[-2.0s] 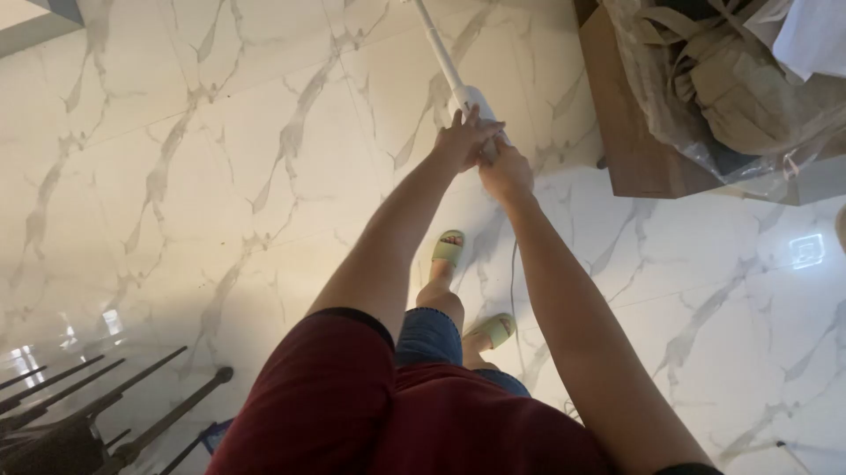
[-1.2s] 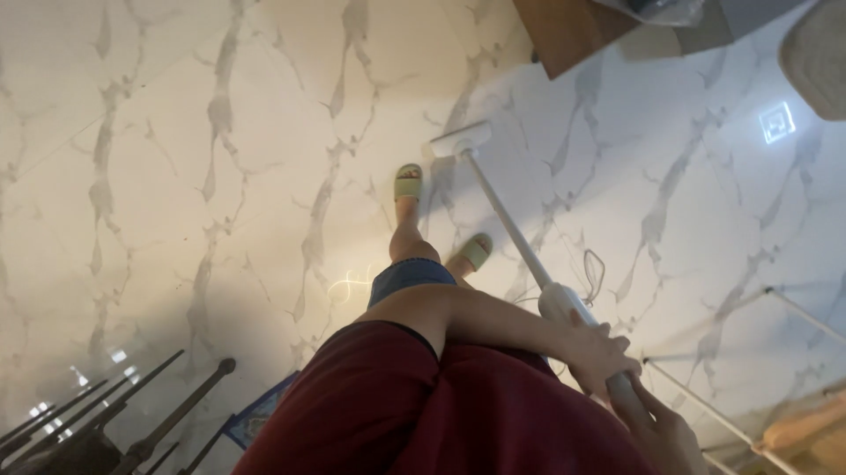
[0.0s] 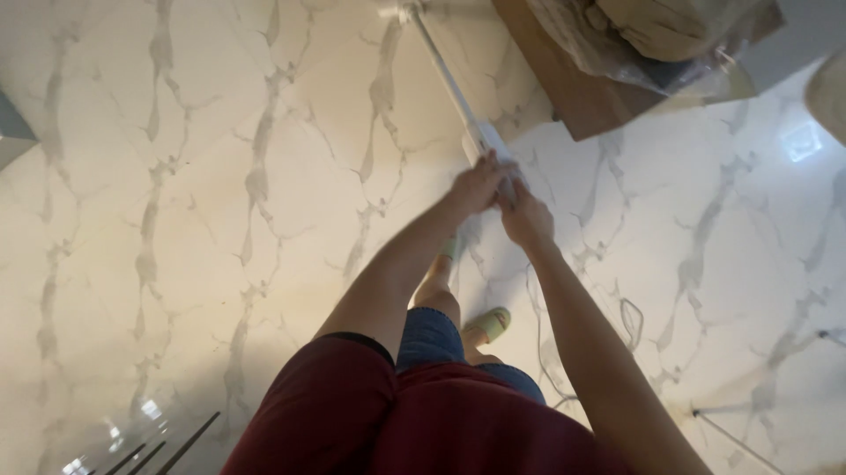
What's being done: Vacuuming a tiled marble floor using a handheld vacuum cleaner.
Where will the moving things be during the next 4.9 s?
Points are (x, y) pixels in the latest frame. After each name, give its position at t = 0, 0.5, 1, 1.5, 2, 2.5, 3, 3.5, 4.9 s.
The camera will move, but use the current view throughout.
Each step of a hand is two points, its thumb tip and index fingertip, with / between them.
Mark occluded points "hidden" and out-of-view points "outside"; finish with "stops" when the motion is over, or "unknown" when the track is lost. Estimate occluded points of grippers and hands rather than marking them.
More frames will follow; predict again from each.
white stick vacuum cleaner: (478, 133) (551, 327) (544, 311) (491, 142) (521, 287) (547, 409) (578, 304) (513, 459) (431, 340)
left hand: (499, 201)/(513, 162) (572, 423)/(595, 396) (558, 405)/(579, 383) (479, 207)/(497, 189) (517, 373)/(544, 346) outside (542, 368)/(577, 354) outside (396, 422)/(430, 417)
right hand: (499, 195)/(516, 177) (580, 423)/(586, 400) (572, 414)/(563, 389) (472, 211)/(494, 200) (517, 377)/(540, 362) outside (551, 372)/(571, 362) outside (410, 433)/(419, 441)

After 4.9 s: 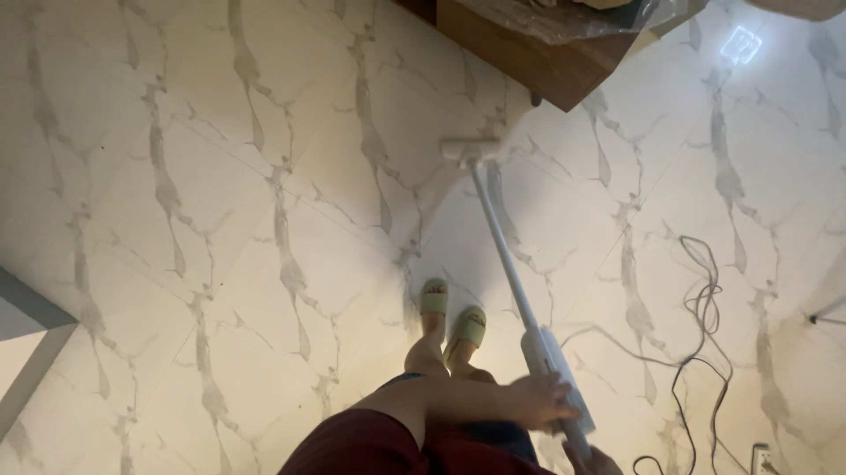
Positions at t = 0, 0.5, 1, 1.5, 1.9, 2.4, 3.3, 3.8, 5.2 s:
white stick vacuum cleaner: (538, 339) (569, 290) (483, 146) (389, 55) outside outside outside outside outside
left hand: (552, 433)/(584, 412) (592, 366)/(625, 334) (508, 208)/(524, 187) (426, 122)/(424, 71) (410, 49)/(407, 10) outside outside outside outside
right hand: (564, 443)/(574, 450) (621, 368)/(638, 377) (521, 196)/(530, 207) (439, 114)/(431, 127) (435, 48)/(445, 51) outside outside outside outside

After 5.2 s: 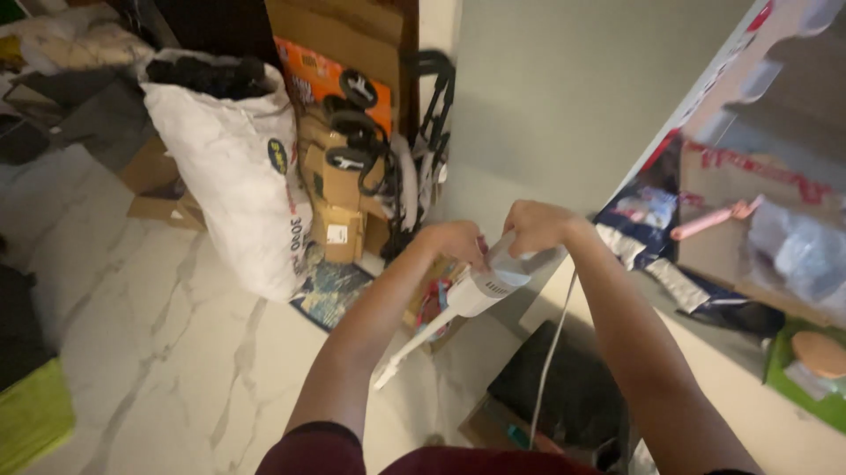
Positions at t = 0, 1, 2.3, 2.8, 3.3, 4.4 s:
white stick vacuum cleaner: (471, 296) (488, 163) hidden (418, 305) (502, 352) outside
left hand: (482, 275)/(480, 260) outside (515, 112)/(508, 98) (434, 259)/(432, 232) (546, 338)/(526, 314) outside
right hand: (519, 253)/(510, 239) (590, 52)/(566, 46) unknown

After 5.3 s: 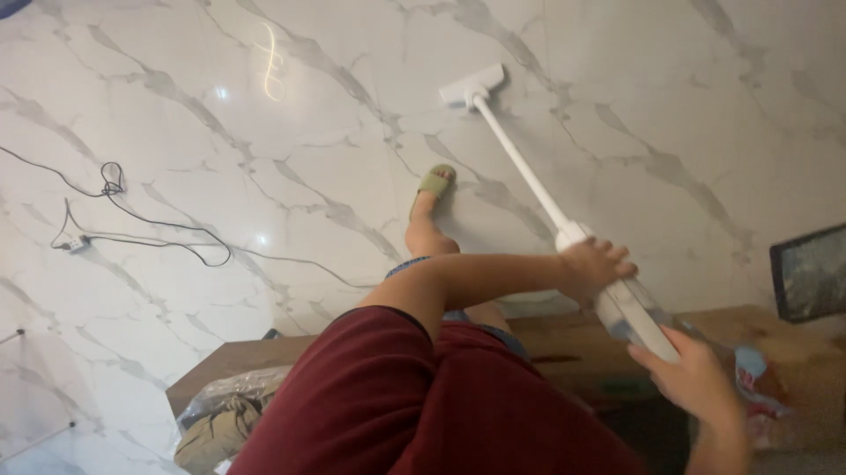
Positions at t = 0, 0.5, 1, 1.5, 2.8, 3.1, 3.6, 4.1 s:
white stick vacuum cleaner: (572, 239) outside (480, 149) (509, 230) (342, 193) (384, 236) (141, 188) (14, 144)
left hand: (583, 316)/(635, 271) (449, 61)/(467, 23) (507, 229)/(541, 175) (547, 301)/(567, 241) (375, 250)/(380, 197) (398, 292)/(401, 232) (197, 228)/(185, 177) (91, 181)/(49, 137)
right hand: (633, 348)/(637, 334) (436, 74)/(445, 72) (528, 241)/(538, 238) (621, 332)/(626, 296) (424, 273)/(432, 258) (498, 302)/(511, 275) (166, 222)/(177, 198) (29, 167)/(42, 150)

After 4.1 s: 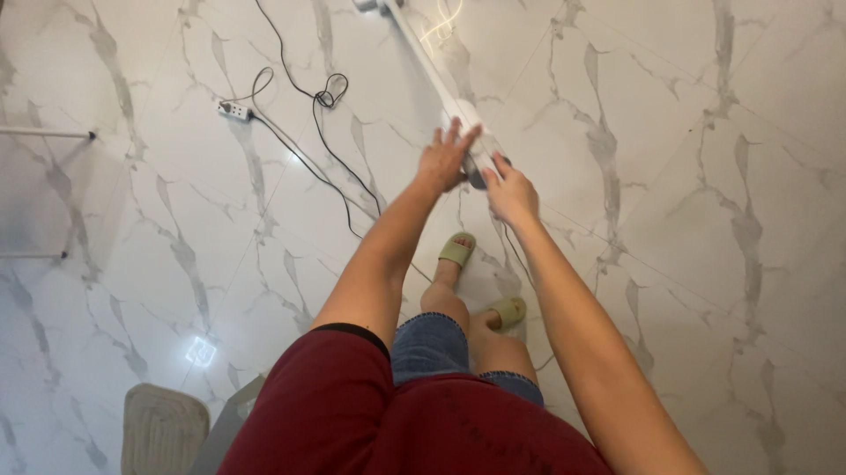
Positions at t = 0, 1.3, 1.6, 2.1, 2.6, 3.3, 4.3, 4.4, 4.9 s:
white stick vacuum cleaner: (460, 116) (642, 83) outside (588, 74) (529, 159) outside outside outside (452, 184)
left hand: (465, 180)/(479, 124) (593, 145)/(659, 128) outside (544, 148)/(610, 121) (480, 218)/(545, 209) outside outside outside (399, 229)/(463, 233)
right hand: (486, 170)/(494, 153) (634, 152)/(655, 155) outside (575, 151)/(611, 143) (499, 244)/(530, 247) outside outside outside (400, 258)/(436, 265)

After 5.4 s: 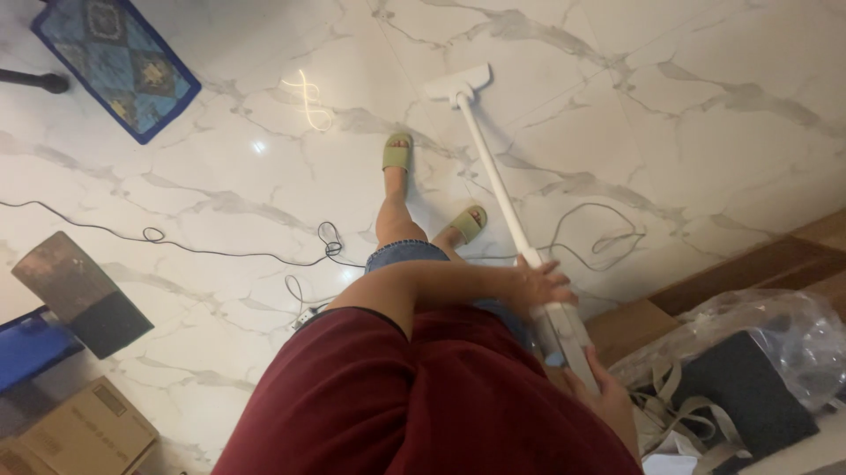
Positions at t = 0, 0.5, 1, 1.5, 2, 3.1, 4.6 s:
white stick vacuum cleaner: (534, 265) (495, 148) (456, 162) (361, 93) (313, 54) (211, 98) (191, 117)
left hand: (527, 327)/(578, 305) (491, 216)/(544, 183) (464, 235)/(511, 188) (382, 164)/(415, 111) (347, 120)/(365, 60) (274, 147)/(264, 83) (246, 178)/(242, 112)
right hand: (566, 371)/(589, 347) (525, 251)/(548, 215) (519, 272)/(534, 235) (403, 175)/(428, 142) (358, 124)/(381, 89) (276, 146)/(276, 107) (231, 170)/(256, 138)

